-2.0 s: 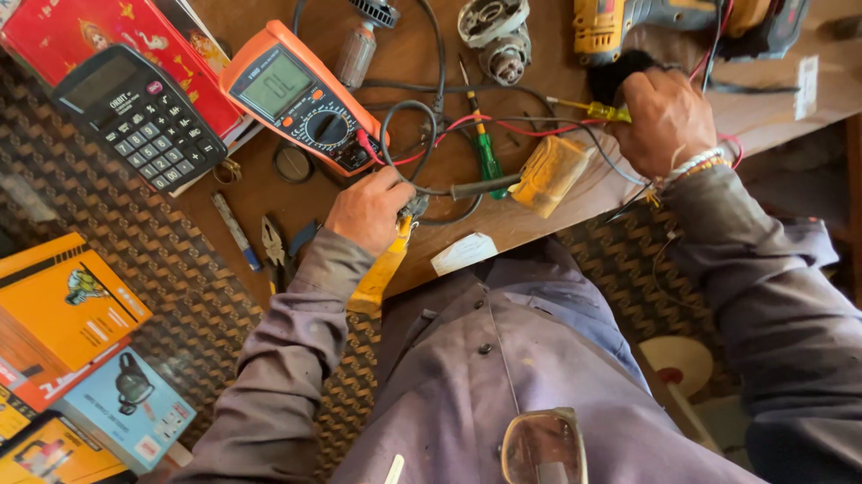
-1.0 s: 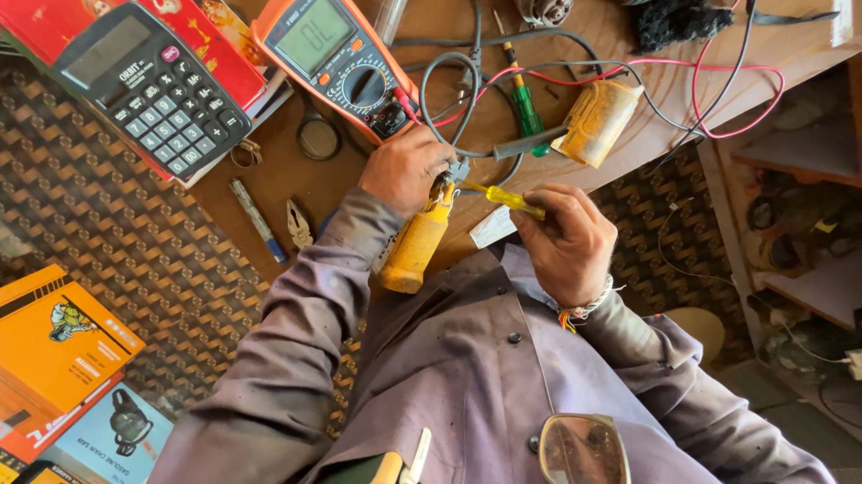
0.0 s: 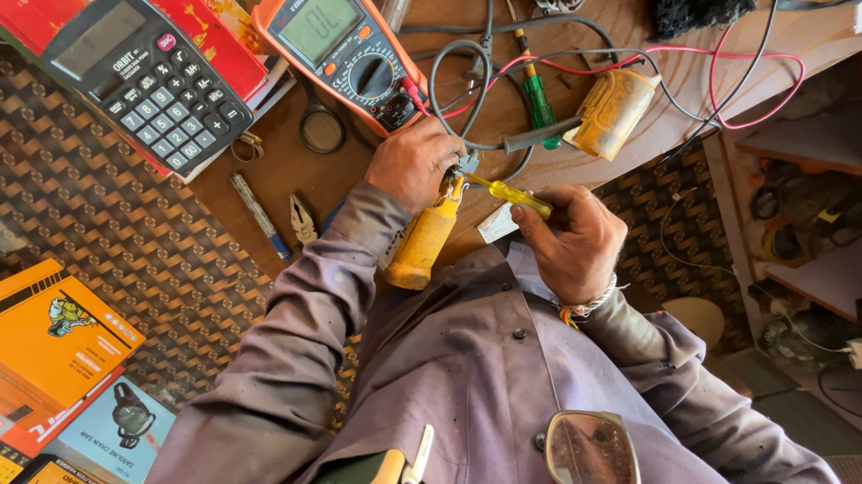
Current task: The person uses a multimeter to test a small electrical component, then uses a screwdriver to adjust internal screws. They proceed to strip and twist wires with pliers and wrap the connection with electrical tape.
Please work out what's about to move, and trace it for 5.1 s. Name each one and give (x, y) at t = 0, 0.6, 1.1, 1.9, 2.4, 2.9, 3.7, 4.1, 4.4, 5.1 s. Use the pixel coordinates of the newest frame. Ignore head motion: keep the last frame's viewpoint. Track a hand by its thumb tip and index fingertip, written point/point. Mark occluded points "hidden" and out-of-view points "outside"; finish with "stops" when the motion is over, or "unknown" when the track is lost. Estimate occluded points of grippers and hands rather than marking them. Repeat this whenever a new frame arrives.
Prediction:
yellow screwdriver: (505, 191) (503, 191) (495, 186) (492, 182) (493, 180) (493, 184) (492, 186) (488, 206) (485, 208) (481, 212)
left hand: (455, 163)/(459, 152) (455, 162)/(461, 153) (454, 159)/(458, 152) (454, 159)/(454, 154) (454, 161)/(456, 156) (453, 163)/(457, 156) (462, 168)/(457, 167) (461, 187)/(461, 180) stops
right hand: (519, 206)/(539, 198) (512, 206)/(536, 193) (505, 200)/(506, 185) (503, 196)/(502, 179) (499, 201)/(494, 181) (498, 201)/(496, 183) (502, 205)/(489, 188) (497, 226)/(488, 213) (485, 225)/(486, 213) (478, 233)/(482, 204)

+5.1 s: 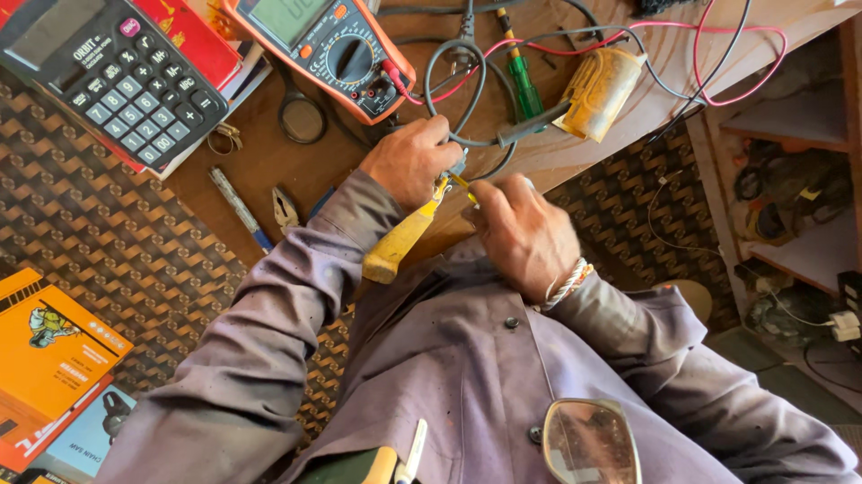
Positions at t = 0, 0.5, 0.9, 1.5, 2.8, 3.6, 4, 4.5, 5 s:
yellow screwdriver: (474, 196) (471, 188) (470, 193) (477, 199) (460, 183) (466, 190) (478, 203) (481, 181) (475, 163)
yellow power tool body with wired switch: (405, 237) (407, 235) (404, 236) (405, 230) (424, 207) (425, 205) (425, 204) (410, 231) (418, 234)
left hand: (453, 171)/(450, 162) (449, 167)/(450, 161) (452, 168)/(452, 161) (434, 157)/(437, 141) (440, 203)/(427, 143) (439, 203)/(428, 145) (440, 206)/(427, 148) (436, 166)/(443, 160) (446, 169)/(447, 162)
right hand: (471, 218)/(476, 188) (487, 216)/(475, 190) (482, 216)/(477, 199) (486, 215)/(481, 192) (484, 216)/(471, 179) (472, 195)/(481, 196) (476, 187)/(474, 200) (469, 189)/(484, 185) (458, 180)/(467, 160)

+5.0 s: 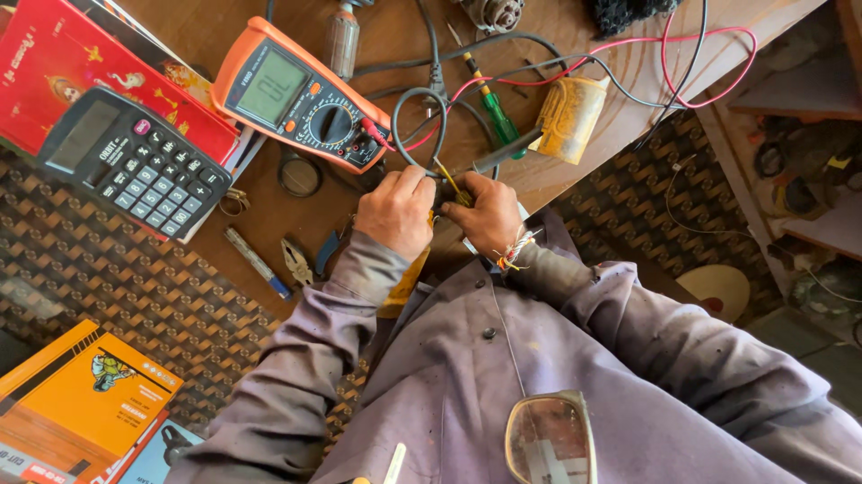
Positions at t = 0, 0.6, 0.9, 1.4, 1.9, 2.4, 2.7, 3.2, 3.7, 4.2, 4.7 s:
yellow screwdriver: (457, 188) (446, 185) (436, 185) (430, 175) (433, 176) (432, 176) (435, 182) (438, 211) stops
yellow power tool body with wired switch: (411, 265) (416, 244) (414, 245) (413, 239) (414, 239) (417, 244) (418, 243) (419, 238) (419, 235) stops
left hand: (427, 201)/(426, 195) (407, 218)/(409, 203) (429, 253)/(414, 209) (420, 242)/(414, 206) (424, 242)/(411, 203) (420, 206)/(402, 191) (417, 209)/(400, 191) (414, 206)/(401, 185) (414, 204)/(406, 190) (412, 205)/(405, 192) (417, 205)/(407, 185)
right hand: (443, 207)/(449, 187) (434, 201)/(437, 188) (428, 202)/(432, 191) (423, 191)/(431, 181) (423, 197)/(432, 183) (423, 197)/(436, 185) (422, 200)/(431, 182) (456, 228)/(440, 203) stops

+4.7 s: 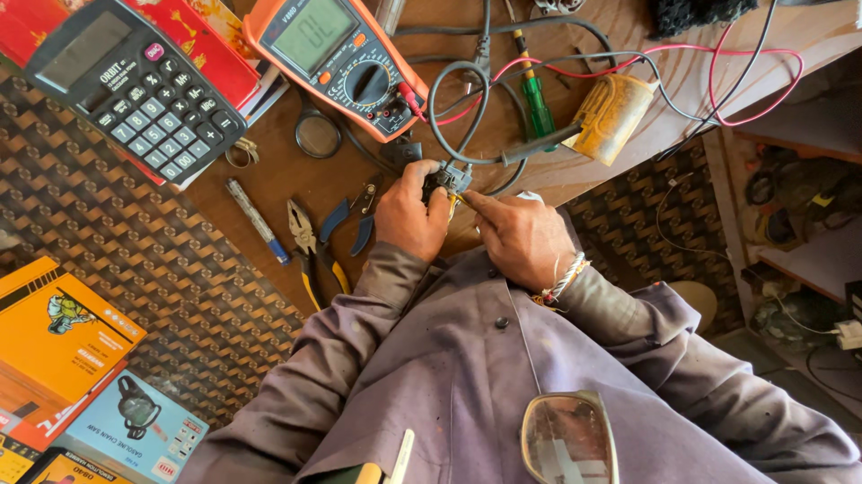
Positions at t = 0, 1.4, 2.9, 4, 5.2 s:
yellow screwdriver: (466, 202) (465, 201) (488, 160) hidden (450, 213)
yellow power tool body with wired switch: (443, 218) (445, 214) (446, 219) (424, 222) (432, 233)
left hand: (441, 188)/(434, 165) (444, 190)/(438, 171) (446, 189)/(439, 168) (433, 251)/(399, 204) (447, 254)/(418, 210)
right hand: (481, 222)/(466, 193) (481, 217)/(469, 199) (470, 180)/(481, 179) outside/(767, 477) (453, 220)/(446, 201)

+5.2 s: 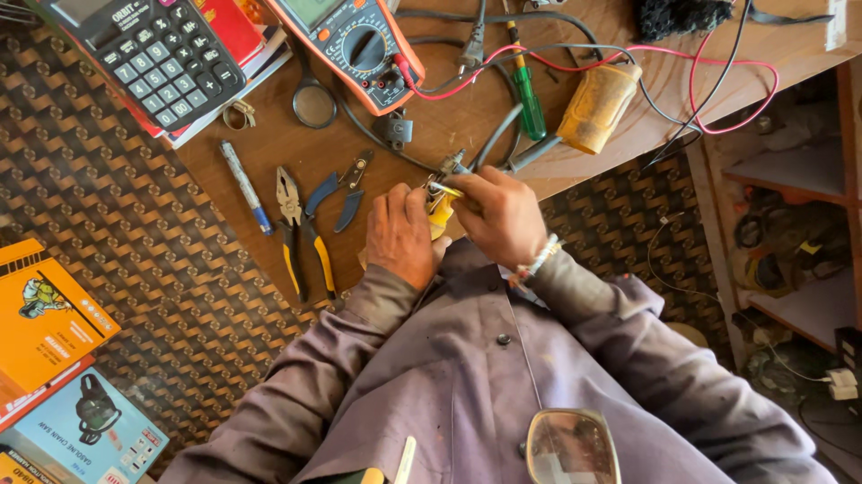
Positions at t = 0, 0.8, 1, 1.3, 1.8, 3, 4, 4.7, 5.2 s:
yellow screwdriver: (455, 194) (472, 165) (481, 160) (482, 156) (476, 164) (480, 166) (490, 187) (491, 177) (489, 170)
yellow power tool body with wired switch: (435, 215) (435, 210) (436, 208) (443, 200) (443, 201) (422, 228) (426, 225) (435, 212) (439, 207)
left hand: (447, 241)/(424, 191) (449, 233)/(424, 187) (450, 224)/(425, 184) (443, 174)/(437, 167) (435, 175)/(436, 166) (427, 173)/(429, 171) (434, 174)/(430, 174) (443, 172)/(433, 170) (442, 170)/(432, 170)
right hand: (457, 202)/(452, 182) (463, 182)/(468, 173) (466, 177)/(464, 168) (467, 174)/(462, 162) (462, 178)/(460, 164) (464, 180)/(462, 164) (465, 200)/(466, 200) (460, 184)/(464, 194) (463, 186)/(462, 182)

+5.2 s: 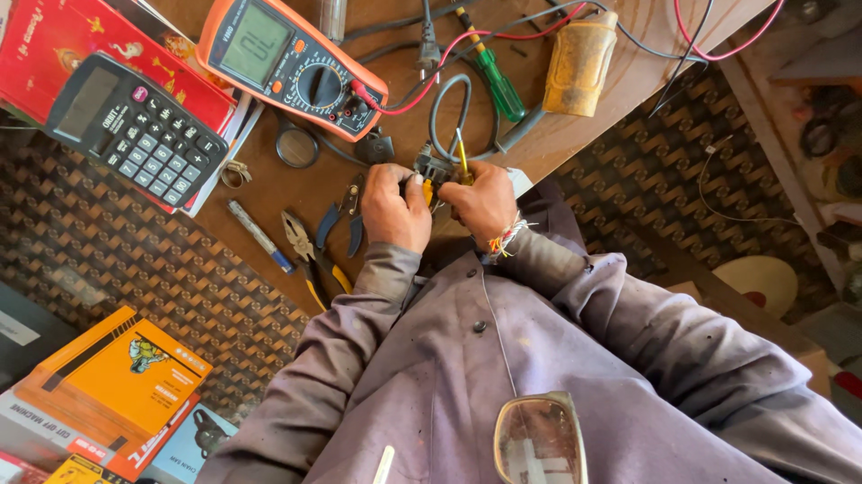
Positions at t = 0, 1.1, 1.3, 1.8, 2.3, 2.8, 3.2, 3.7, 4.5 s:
yellow screwdriver: (465, 164) (469, 190) (473, 198) (466, 185) (469, 202) (471, 204) (484, 190) (475, 174) (495, 166)
yellow power tool body with wired switch: (426, 212) (421, 224) (421, 225) (422, 225) (427, 214) (429, 210) (424, 207) (434, 210) (405, 237)
left hand: (417, 178)/(408, 181) (414, 174)/(407, 177) (414, 173)/(407, 178) (415, 173)/(407, 180) (441, 191)/(430, 174) (437, 191)/(426, 173) (434, 187)/(421, 170) (445, 203)/(438, 175) (456, 194)/(451, 190)
right hand: (443, 186)/(443, 183) (459, 203)/(465, 183) (473, 204)/(474, 194) (462, 186)/(472, 188) (460, 213)/(494, 199) (460, 212)/(493, 205) (471, 205)/(477, 188) (455, 193)/(454, 189) (469, 163)/(477, 177)

